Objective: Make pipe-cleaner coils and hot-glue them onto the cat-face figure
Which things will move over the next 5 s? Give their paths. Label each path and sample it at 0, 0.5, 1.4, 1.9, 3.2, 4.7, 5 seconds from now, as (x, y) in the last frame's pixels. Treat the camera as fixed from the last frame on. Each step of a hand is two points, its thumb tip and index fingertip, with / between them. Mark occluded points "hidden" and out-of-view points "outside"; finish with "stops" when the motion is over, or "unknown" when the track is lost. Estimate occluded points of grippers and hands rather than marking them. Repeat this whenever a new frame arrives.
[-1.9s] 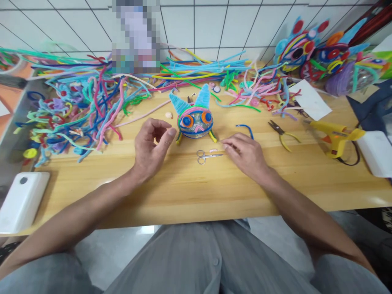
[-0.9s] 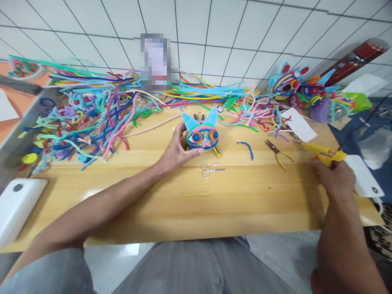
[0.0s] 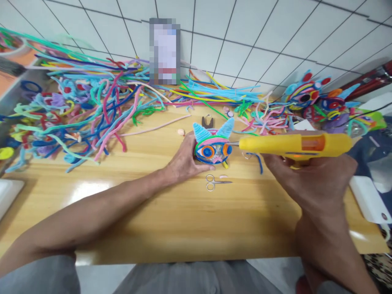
yellow hot glue gun: (328, 156) (275, 150) (268, 153) (267, 152) (281, 150) (330, 180) (330, 180)

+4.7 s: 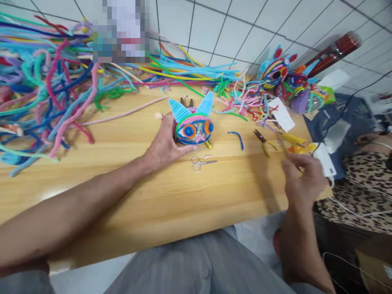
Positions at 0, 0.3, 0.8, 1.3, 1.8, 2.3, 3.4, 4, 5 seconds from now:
tiny pale pink pipe-cleaner piece: (208, 157) (208, 157) (217, 151) hidden hidden hidden hidden hidden hidden

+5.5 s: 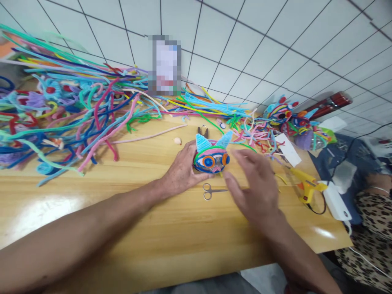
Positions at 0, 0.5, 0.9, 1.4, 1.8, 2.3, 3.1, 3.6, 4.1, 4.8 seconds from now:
right hand: (226, 170)/(229, 150) (220, 169)/(219, 157) (217, 171)/(215, 156) (215, 171)/(215, 156) (214, 173)/(213, 154) (210, 174)/(212, 156) (214, 177)/(215, 156) (215, 178)/(220, 157) (222, 176)/(230, 154) (219, 175)/(224, 155)

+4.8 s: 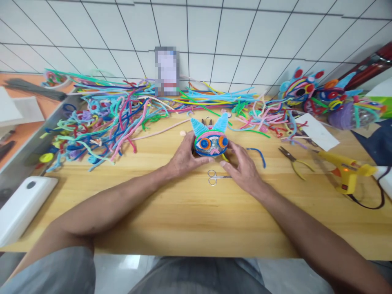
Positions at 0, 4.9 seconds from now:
left hand: (214, 161)/(206, 132) (258, 233)/(270, 230)
right hand: (222, 161)/(225, 140) (233, 186)/(231, 189)

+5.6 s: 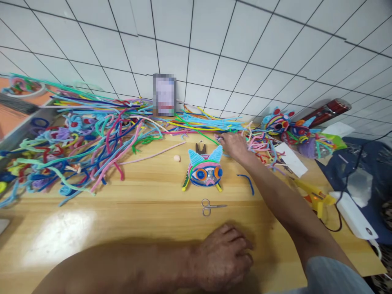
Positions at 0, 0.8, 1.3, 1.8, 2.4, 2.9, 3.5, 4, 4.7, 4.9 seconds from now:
pink and blue pipe-cleaner coil: (220, 139) (269, 171) (244, 221) (239, 218) (224, 197) (212, 181) stops
left hand: (249, 273)/(247, 262) (249, 255)/(251, 259) (240, 229)/(241, 210) (240, 218)/(237, 215) (244, 253)/(243, 261) (245, 266)/(240, 265) stops
right hand: (221, 139)/(219, 141) (262, 169)/(254, 165) (242, 214)/(237, 204) (239, 222)/(235, 212) (223, 195)/(226, 190) (212, 182)/(212, 175) (213, 183)/(210, 173) (214, 182)/(210, 174) stops

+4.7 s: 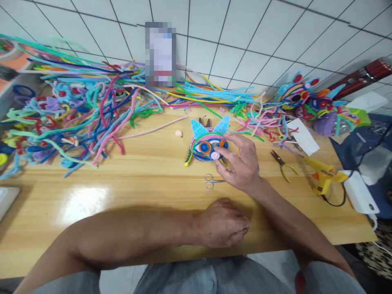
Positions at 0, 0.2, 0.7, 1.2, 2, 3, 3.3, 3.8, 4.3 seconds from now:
pink and blue pipe-cleaner coil: (215, 155) (216, 154) (216, 156) (246, 149) (236, 153) stops
left hand: (245, 231)/(239, 231) (244, 232)/(239, 231) (245, 231)/(239, 231) (246, 231)/(239, 230) (247, 232)/(237, 230) (243, 227)/(240, 227) (244, 228)/(241, 227) (252, 228)/(249, 231) (187, 151)/(174, 133)
right hand: (218, 159)/(213, 150) (218, 158)/(215, 149) (217, 159)/(215, 151) (243, 153)/(246, 146) (247, 153)/(243, 146) (318, 150)/(332, 149) unknown

